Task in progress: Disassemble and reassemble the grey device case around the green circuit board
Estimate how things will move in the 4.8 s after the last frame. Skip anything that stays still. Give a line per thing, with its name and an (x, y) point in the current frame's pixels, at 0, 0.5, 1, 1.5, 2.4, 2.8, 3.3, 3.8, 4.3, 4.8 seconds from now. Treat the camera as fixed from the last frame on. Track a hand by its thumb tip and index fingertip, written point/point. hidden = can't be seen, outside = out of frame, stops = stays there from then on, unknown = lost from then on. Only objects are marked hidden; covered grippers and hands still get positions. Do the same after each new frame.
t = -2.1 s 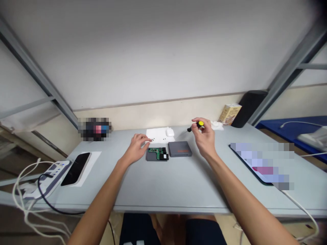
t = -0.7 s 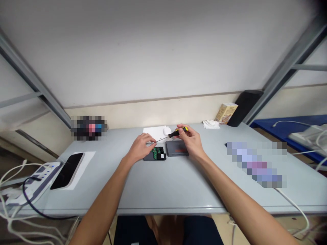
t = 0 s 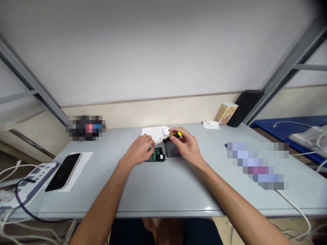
black and yellow screwdriver: (171, 138) (172, 137) (174, 135) (177, 132) (170, 137) (169, 139) (161, 135) (168, 135) (167, 135) (171, 135)
left hand: (152, 147)/(154, 149) (153, 147)/(154, 150) (153, 145)/(155, 147) (158, 146)/(159, 146) (161, 161)/(164, 150) (161, 161)/(164, 150) (160, 161)/(164, 151) (164, 161)/(164, 147) (163, 160)/(162, 149) (163, 160)/(161, 155)
right hand: (170, 136)/(169, 133) (171, 135)/(170, 131) (174, 132)/(173, 128) (182, 127)/(182, 120) (170, 136)/(169, 130) (169, 137)/(168, 131) (154, 134)/(160, 132) (163, 127)/(166, 132) (164, 129)/(167, 131) (171, 122)/(171, 129)

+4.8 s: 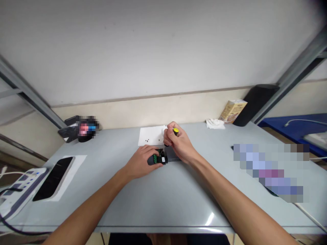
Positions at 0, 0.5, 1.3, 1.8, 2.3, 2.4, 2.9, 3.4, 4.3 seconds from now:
black and yellow screwdriver: (170, 139) (169, 140) (168, 140) (167, 142) (170, 142) (170, 141) (167, 137) (176, 131) (170, 131)
left hand: (162, 165)/(159, 159) (161, 166)/(159, 159) (161, 165)/(159, 158) (161, 165)/(158, 159) (161, 165)/(158, 159) (161, 165)/(158, 159) (161, 165)/(159, 158) (159, 167)/(160, 158) (151, 148)/(152, 145)
right hand: (170, 125)/(169, 132) (169, 126)/(167, 134) (168, 128)/(172, 135) (165, 131)/(172, 134) (165, 129)/(173, 134) (172, 123)/(167, 131) (168, 126)/(165, 130) (180, 120)/(180, 130) (175, 120)/(174, 129)

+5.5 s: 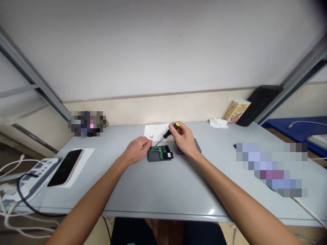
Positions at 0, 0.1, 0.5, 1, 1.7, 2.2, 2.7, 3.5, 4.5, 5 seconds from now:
black and yellow screwdriver: (169, 133) (167, 133) (164, 134) (158, 132) (160, 134) (161, 136) (163, 135) (157, 136) (161, 134) (169, 128)
right hand: (169, 125)/(169, 129) (168, 126)/(169, 130) (162, 129)/(163, 132) (152, 127)/(154, 129) (161, 121)/(160, 126) (157, 125)/(161, 131) (160, 122)/(159, 128) (153, 128)/(156, 132) (163, 120)/(157, 122) (168, 115)/(166, 115)

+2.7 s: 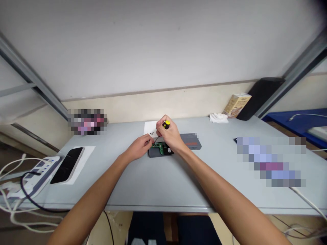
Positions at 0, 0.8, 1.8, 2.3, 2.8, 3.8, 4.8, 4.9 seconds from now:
black and yellow screwdriver: (162, 130) (156, 131) (161, 129) (168, 123) (200, 139) (173, 136) (177, 125) (172, 128)
grey case base with green circuit board: (160, 149) (160, 149) (160, 149) (160, 149) (161, 148) (164, 153) (165, 146) (164, 143)
grey case cover: (190, 142) (190, 142) (190, 142) (190, 142) (186, 142) (163, 149) (165, 141) (164, 139)
left hand: (152, 140)/(153, 146) (152, 140)/(151, 145) (152, 140)/(152, 145) (152, 141)/(153, 146) (154, 160)/(157, 139) (160, 161)/(160, 132) (158, 142)/(157, 148) (156, 137)/(152, 148)
right hand: (159, 117)/(159, 123) (153, 123)/(155, 127) (162, 115)/(156, 118) (167, 110)/(165, 110) (188, 149)/(183, 139) (162, 140)/(160, 139) (184, 119)/(179, 122) (175, 124)/(172, 126)

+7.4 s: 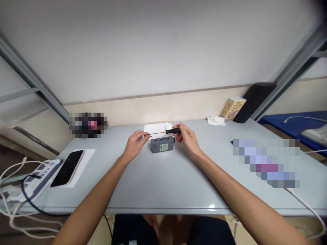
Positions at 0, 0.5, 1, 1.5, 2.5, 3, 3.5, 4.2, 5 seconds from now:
black and yellow screwdriver: (172, 131) (172, 131) (172, 132) (200, 127) (197, 128) (195, 127) (194, 128) (194, 128) (195, 124)
tiny black screw: (150, 134) (150, 135) (151, 136) (174, 137) hidden hidden hidden hidden hidden
left hand: (150, 136)/(150, 136) (150, 136)/(149, 138) (148, 136)/(151, 138) (167, 144)/(171, 138) (165, 143)/(171, 139) (164, 143)/(170, 138) (165, 143)/(171, 138) (164, 144)/(171, 140) (164, 145)/(173, 141)
right hand: (180, 122)/(173, 129) (180, 123)/(173, 129) (179, 123)/(174, 129) (213, 110)/(203, 122) (207, 113)/(200, 124) (204, 115)/(197, 124) (201, 117)/(197, 124) (202, 118)/(198, 124) (205, 114)/(198, 121)

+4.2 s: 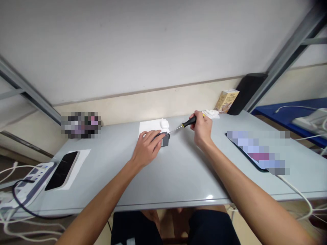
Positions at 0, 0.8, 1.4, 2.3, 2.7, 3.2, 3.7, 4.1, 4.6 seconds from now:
black and yellow screwdriver: (188, 122) (189, 119) (165, 130) (170, 127) (170, 128) (175, 124) stops
grey case base with green circuit board: (160, 140) (160, 140) (158, 141) (158, 141) (158, 141) (158, 142) (158, 142) (157, 142) (159, 147)
grey case cover: (160, 135) (161, 136) (157, 137) (157, 137) (158, 136) (157, 137) (158, 137) (157, 139) (159, 152)
tiny black screw: hidden hidden (146, 133) hidden hidden (153, 128) (153, 126) stops
left hand: (159, 140)/(166, 136) (158, 141)/(168, 136) (142, 134)/(145, 130) (142, 132)/(146, 131) (146, 137)/(150, 134) (148, 139)/(154, 134) (150, 142)/(149, 141) (149, 138)/(147, 137) (153, 140)/(152, 141)
right hand: (195, 112)/(192, 118) (198, 108)/(192, 115) (167, 127)/(165, 128) (179, 119)/(174, 124) (178, 121)/(174, 125) (184, 116)/(180, 120) stops

